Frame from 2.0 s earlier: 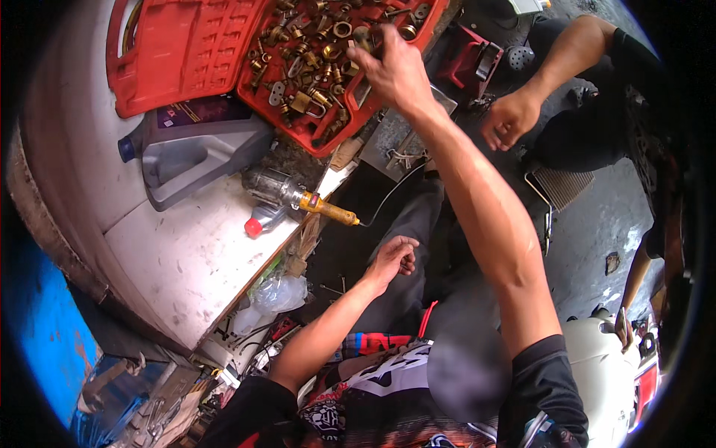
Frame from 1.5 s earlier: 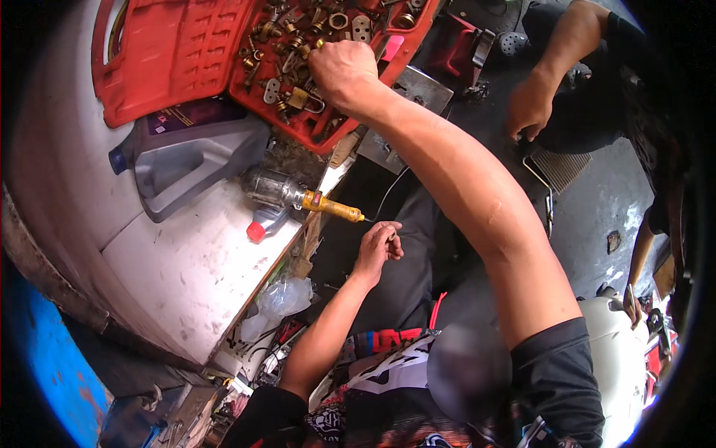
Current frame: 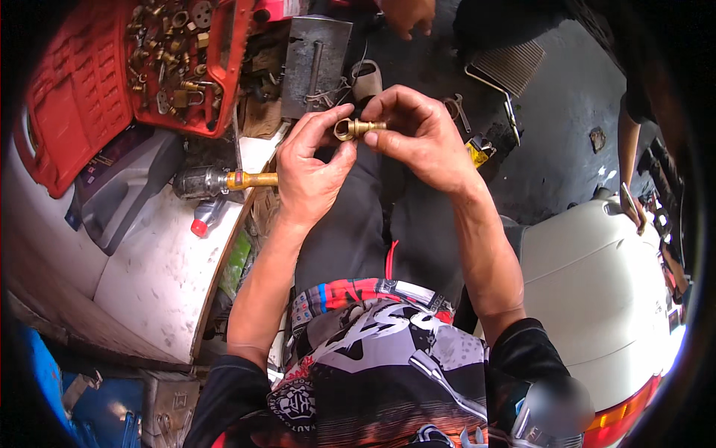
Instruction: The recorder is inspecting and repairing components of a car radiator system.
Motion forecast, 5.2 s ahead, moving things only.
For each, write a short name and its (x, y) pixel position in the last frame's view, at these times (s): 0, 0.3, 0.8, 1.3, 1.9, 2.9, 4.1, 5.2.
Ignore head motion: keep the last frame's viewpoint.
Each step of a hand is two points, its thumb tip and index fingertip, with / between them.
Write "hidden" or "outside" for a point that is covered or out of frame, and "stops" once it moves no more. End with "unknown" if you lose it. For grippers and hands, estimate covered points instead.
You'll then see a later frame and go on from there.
brass hose barb fitting: (365, 128) (387, 135) (415, 122) (400, 139) (408, 153) (358, 124) (330, 103) (392, 106)
brass flare nut: (343, 130) (370, 132) (383, 138) (387, 141) (403, 155) (331, 141) hidden hidden
brass hex nut: hidden hidden hidden hidden hidden hidden (189, 62) (345, 128)
left hand: (350, 142)/(348, 108) (371, 145)/(377, 111) (383, 150)/(391, 116) (392, 156)/(398, 118) (401, 169)/(421, 118) (338, 150)/(332, 121) (196, 55)/(189, 61) (353, 138)/(362, 110)
right hand: (369, 134)/(367, 116) (400, 134)/(389, 113) (418, 128)/(422, 111) (406, 147)/(408, 135) (416, 149)/(410, 144) (363, 118)/(363, 111) (333, 104)/(332, 97) (388, 111)/(384, 94)

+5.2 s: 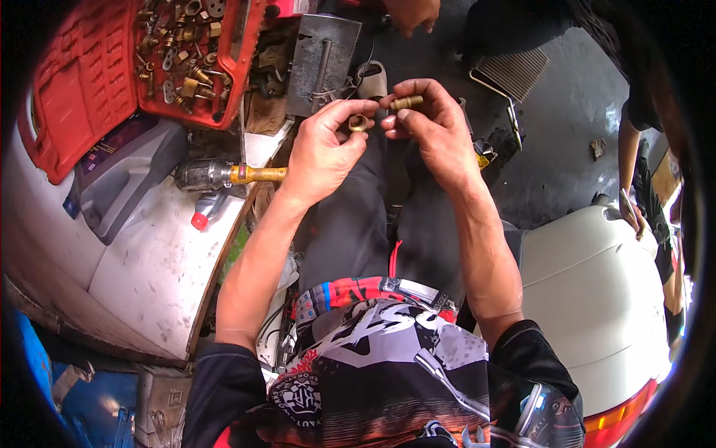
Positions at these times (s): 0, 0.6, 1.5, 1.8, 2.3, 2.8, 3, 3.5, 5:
brass hose barb fitting: (405, 103) (388, 134) (384, 130) (381, 131) (402, 136) (402, 143) (414, 147) (442, 150) (512, 146)
brass hex nut: (357, 123) (371, 133) (393, 132) (395, 133) (391, 133) (400, 142) (411, 146) (435, 153) (513, 141)
left hand: (364, 133)/(374, 106) (380, 143)/(388, 110) (390, 145)/(398, 106) (385, 141)/(389, 110) (375, 131)/(379, 123) (382, 135)/(390, 132) (393, 139)/(403, 141) (430, 141)/(438, 149) (514, 126)/(529, 131)
right hand: (401, 108)/(396, 91) (397, 147)/(401, 138) (401, 136)/(402, 121) (407, 132)/(398, 123) (387, 151)/(394, 124) (406, 154)/(410, 133) (418, 157)/(422, 136) (452, 165)/(456, 140) (511, 144)/(512, 141)

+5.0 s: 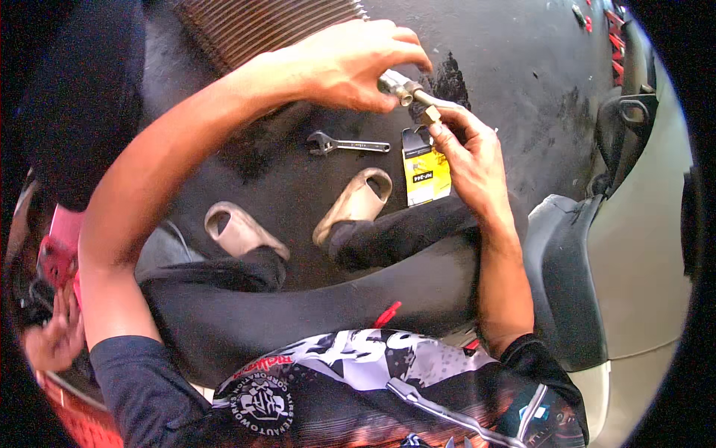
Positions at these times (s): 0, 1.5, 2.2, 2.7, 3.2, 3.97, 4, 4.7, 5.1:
brass hose barb fitting: (441, 125) hidden (446, 113) (446, 111) (446, 110) (449, 109) (449, 109) (453, 109) hidden
brass hex nut: (432, 114) (432, 99) (435, 101) (426, 93) (427, 93) (427, 94) (429, 93) (432, 94) (437, 93)
finned radiator core with metal pipes: (268, 25) (280, 61) (280, 65) (290, 59) (290, 59) (292, 58) (292, 58) (299, 54) (301, 53)
left hand: (395, 97)/(430, 65) (405, 101)/(417, 85) (417, 114)/(434, 85) (413, 97)/(424, 80) stops
right hand: (434, 127)/(431, 115) (434, 106)/(447, 101) (428, 108)/(445, 99) (427, 99)/(443, 98) (428, 101)/(440, 95) (431, 97)/(444, 97) (431, 97)/(445, 98) (432, 105)/(447, 98) (437, 96)/(451, 106)

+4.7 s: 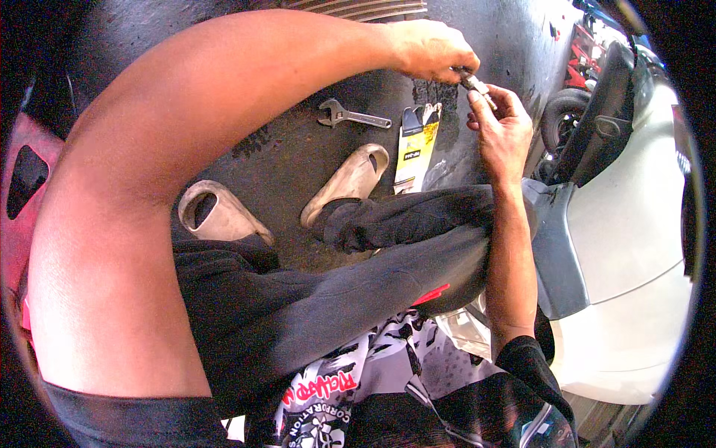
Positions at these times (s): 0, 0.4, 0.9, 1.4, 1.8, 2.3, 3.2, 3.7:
finned radiator core with metal pipes: (356, 8) (358, 8) (359, 7) (352, 4) (355, 2) (353, 3) (374, 5) (390, 6)
right hand: (474, 94)/(480, 90) (478, 88)/(478, 97) (481, 88)/(479, 98) (480, 84)/(476, 99) (475, 89)/(481, 94) (477, 77)/(482, 96) (476, 78)/(479, 95) (482, 76)/(476, 93)

